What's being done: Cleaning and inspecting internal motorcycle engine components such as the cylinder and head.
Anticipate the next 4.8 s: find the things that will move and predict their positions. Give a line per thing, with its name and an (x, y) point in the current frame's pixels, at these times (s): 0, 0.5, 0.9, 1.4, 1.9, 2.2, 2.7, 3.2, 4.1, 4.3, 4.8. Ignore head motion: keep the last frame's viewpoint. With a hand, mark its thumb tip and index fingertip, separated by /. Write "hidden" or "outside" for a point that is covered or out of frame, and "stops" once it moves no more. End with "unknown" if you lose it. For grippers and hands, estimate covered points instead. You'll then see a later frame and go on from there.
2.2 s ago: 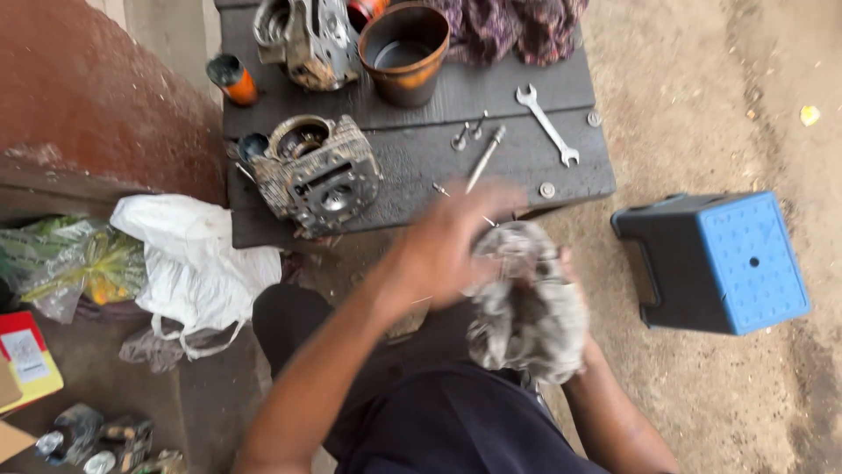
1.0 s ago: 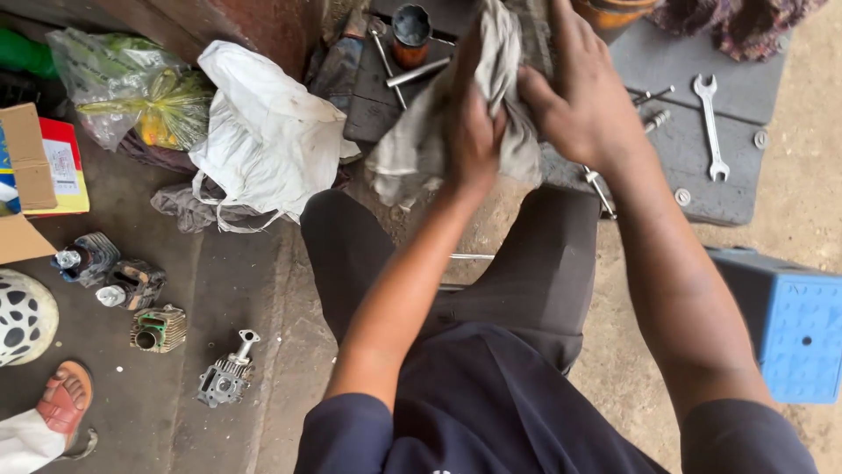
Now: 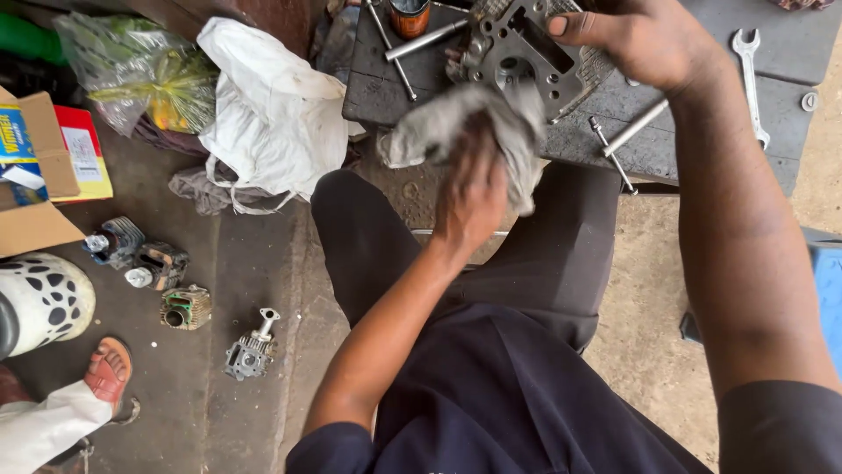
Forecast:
dirty grey rag: (471, 138) (500, 88) (506, 145) (503, 144) (467, 87) (466, 110) (521, 95) (473, 143) (513, 88) (481, 106) (525, 120)
finned metal cylinder head: (529, 55) (535, 48) (536, 49) (544, 54) (545, 45) (533, 44) (525, 41) (539, 48) (533, 37) (547, 60) (521, 42)
left hand: (510, 164)/(500, 133) (542, 90)/(533, 51) (534, 155)/(534, 145) (524, 165)/(522, 150) (495, 109)/(497, 84) (507, 129)/(484, 112) (545, 123)/(534, 99) (474, 155)/(454, 148) (556, 71)/(549, 56) (494, 67)/(480, 50) (503, 142)/(504, 121)
right hand: (559, 27)/(554, 8) outside/(552, 8) outside outside outside outside outside outside outside/(537, 0) outside outside

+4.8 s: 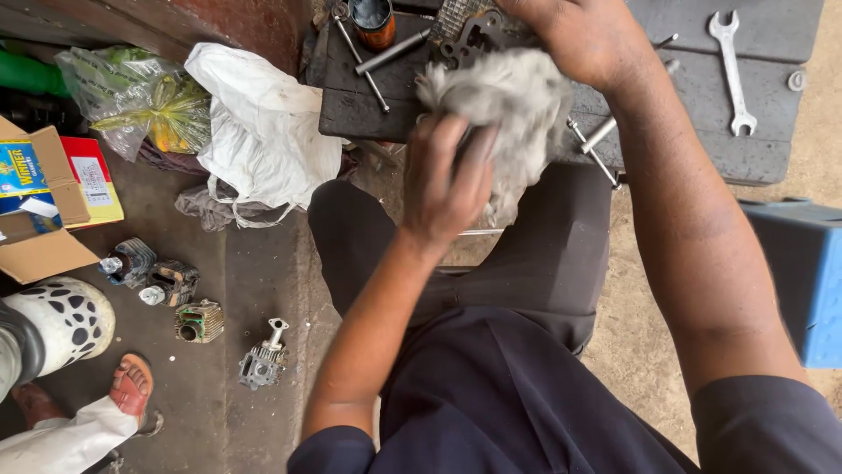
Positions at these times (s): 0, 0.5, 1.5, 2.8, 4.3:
dirty grey rag: (504, 121) (495, 149) (488, 142) (508, 133) (541, 170)
finned metal cylinder head: (489, 46) (485, 52) (494, 64) (501, 65) (509, 50)
left hand: (485, 143)/(483, 124) (493, 140)/(478, 108) (486, 156)/(493, 103) (479, 165)/(503, 120) (528, 159)/(490, 92)
right hand: outside (482, 40)/outside (484, 42)/(487, 7) (500, 40)/(502, 3) (504, 30)/outside

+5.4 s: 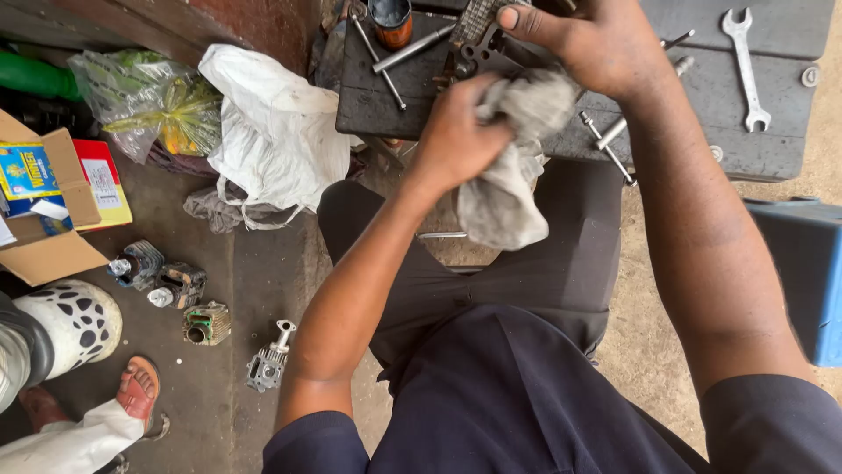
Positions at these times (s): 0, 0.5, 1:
dirty grey rag: (513, 155) (528, 166) (509, 138)
left hand: (516, 126)/(513, 99) (534, 175)/(505, 109) (508, 162)/(485, 112)

